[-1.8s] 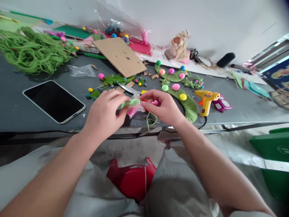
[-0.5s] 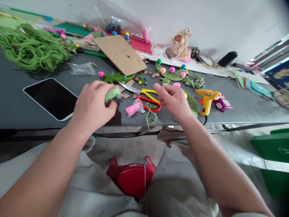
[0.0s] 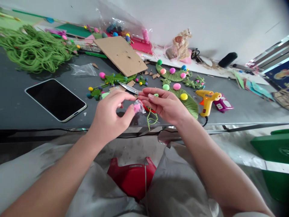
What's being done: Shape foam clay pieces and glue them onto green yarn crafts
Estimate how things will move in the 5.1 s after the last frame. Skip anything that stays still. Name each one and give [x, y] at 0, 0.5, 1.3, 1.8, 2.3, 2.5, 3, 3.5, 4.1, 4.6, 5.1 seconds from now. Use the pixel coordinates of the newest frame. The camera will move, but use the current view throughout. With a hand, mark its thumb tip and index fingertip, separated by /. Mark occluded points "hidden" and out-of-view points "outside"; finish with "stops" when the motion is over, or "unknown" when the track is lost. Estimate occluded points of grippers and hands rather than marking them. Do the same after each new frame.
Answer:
pink and green foam clay lump: [156, 96] [153, 97] [148, 98] [146, 100] [143, 102] [139, 104] [138, 103] [141, 98] [140, 106] [135, 105] [133, 108]
left hand: [133, 106]/[137, 101] [141, 112]/[145, 100] [136, 106]/[136, 97] [133, 106]/[135, 98] [143, 110]/[140, 98] [143, 109]/[143, 95] [141, 100]/[140, 104] [138, 98]/[137, 109] [143, 106]/[142, 108] [136, 100]/[141, 100] [134, 99]/[136, 90]
right hand: [147, 96]/[145, 91] [141, 93]/[140, 101] [143, 99]/[143, 93] [145, 99]/[141, 94] [141, 105]/[140, 99] [142, 102]/[138, 100] [135, 111]/[136, 97] [144, 97]/[144, 98] [136, 114]/[132, 100] [136, 110]/[129, 103] [133, 112]/[127, 105]

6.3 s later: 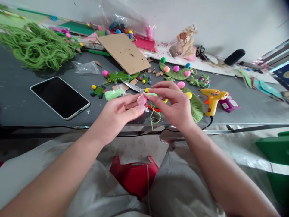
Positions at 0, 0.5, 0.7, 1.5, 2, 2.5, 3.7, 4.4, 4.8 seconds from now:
pink and green foam clay lump: [144, 98] [146, 108] [147, 102] [148, 100] [149, 103] [147, 104] [141, 112] [144, 112] [147, 106]
left hand: [148, 106]/[151, 96] [150, 110]/[147, 109] [146, 103]/[145, 105] [153, 113]/[152, 101] [152, 113]/[151, 109] [153, 114]/[149, 116] [153, 123]/[151, 116] [154, 125]/[149, 102] [153, 116]/[151, 116]
right hand: [150, 98]/[147, 93] [142, 110]/[139, 106] [153, 97]/[152, 97] [152, 99]/[153, 87] [154, 96]/[154, 94] [148, 103]/[148, 104] [139, 114]/[134, 108] [140, 120]/[136, 103] [150, 98]/[152, 105]

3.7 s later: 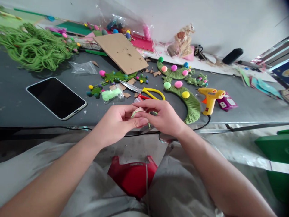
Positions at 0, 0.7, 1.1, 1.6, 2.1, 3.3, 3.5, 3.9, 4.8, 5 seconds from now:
pink and green foam clay lump: [138, 112] [140, 111] [144, 105] [142, 106] [141, 108] [144, 111] [141, 114] [142, 112] [140, 112] [139, 111]
left hand: [149, 122]/[148, 116] [151, 125]/[146, 102] [149, 116]/[148, 116] [148, 111]/[144, 100] [150, 118]/[135, 92] [150, 116]/[143, 97] [153, 125]/[143, 98] [149, 114]/[142, 97] [149, 122]/[143, 96] [148, 118]/[139, 96]
right hand: [135, 114]/[131, 107] [137, 119]/[132, 103] [146, 98]/[148, 104] [142, 101]/[142, 105] [134, 114]/[134, 102] [145, 101]/[148, 102] [138, 111]/[139, 104] [146, 102]/[149, 104] [140, 110]/[139, 98] [139, 115]/[137, 109]

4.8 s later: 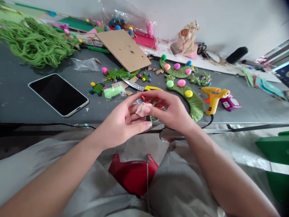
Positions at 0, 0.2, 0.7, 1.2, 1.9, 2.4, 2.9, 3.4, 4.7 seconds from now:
pink and green foam clay lump: [143, 110] [142, 109] [143, 110] [147, 104] [147, 104] [144, 107] [145, 103] [152, 98] [146, 105]
left hand: [152, 121]/[145, 94] [150, 116]/[142, 94] [155, 122]/[145, 95] [153, 114]/[144, 94] [152, 117]/[147, 95] [153, 111]/[144, 93] [144, 99]/[147, 95] [144, 102]/[147, 99] [148, 108]/[145, 102]
right hand: [142, 108]/[142, 96] [141, 113]/[139, 107] [141, 109]/[141, 94] [151, 95]/[153, 94] [151, 93]/[152, 97] [143, 104]/[144, 107] [141, 109]/[141, 101] [161, 84]/[159, 89] [151, 97]/[150, 100]

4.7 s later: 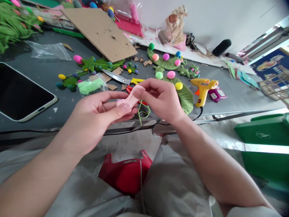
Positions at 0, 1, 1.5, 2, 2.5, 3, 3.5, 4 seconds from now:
pink and green foam clay lump: [131, 100] [129, 103] [132, 106] [127, 100] [129, 110] [133, 110] [133, 107] [133, 105]
left hand: [134, 103]/[130, 97] [134, 102]/[135, 99] [137, 108]/[128, 98] [131, 109]/[130, 90] [133, 104]/[129, 95] [136, 110]/[135, 97] [133, 101]/[138, 95] [137, 112]/[133, 95]
right hand: [135, 89]/[136, 94] [128, 100]/[130, 94] [133, 97]/[135, 94] [128, 107]/[127, 107] [125, 119]/[123, 91] [138, 102]/[140, 101] [129, 111]/[125, 97] [140, 90]/[140, 86]

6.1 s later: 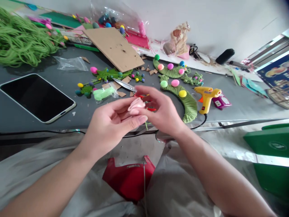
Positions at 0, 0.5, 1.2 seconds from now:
pink and green foam clay lump: [136, 105] [142, 98] [133, 106]
left hand: [147, 117]/[141, 100] [142, 112]/[140, 103] [131, 100]/[132, 96]
right hand: [133, 110]/[135, 90] [144, 95]/[148, 81] [126, 113]/[130, 98]

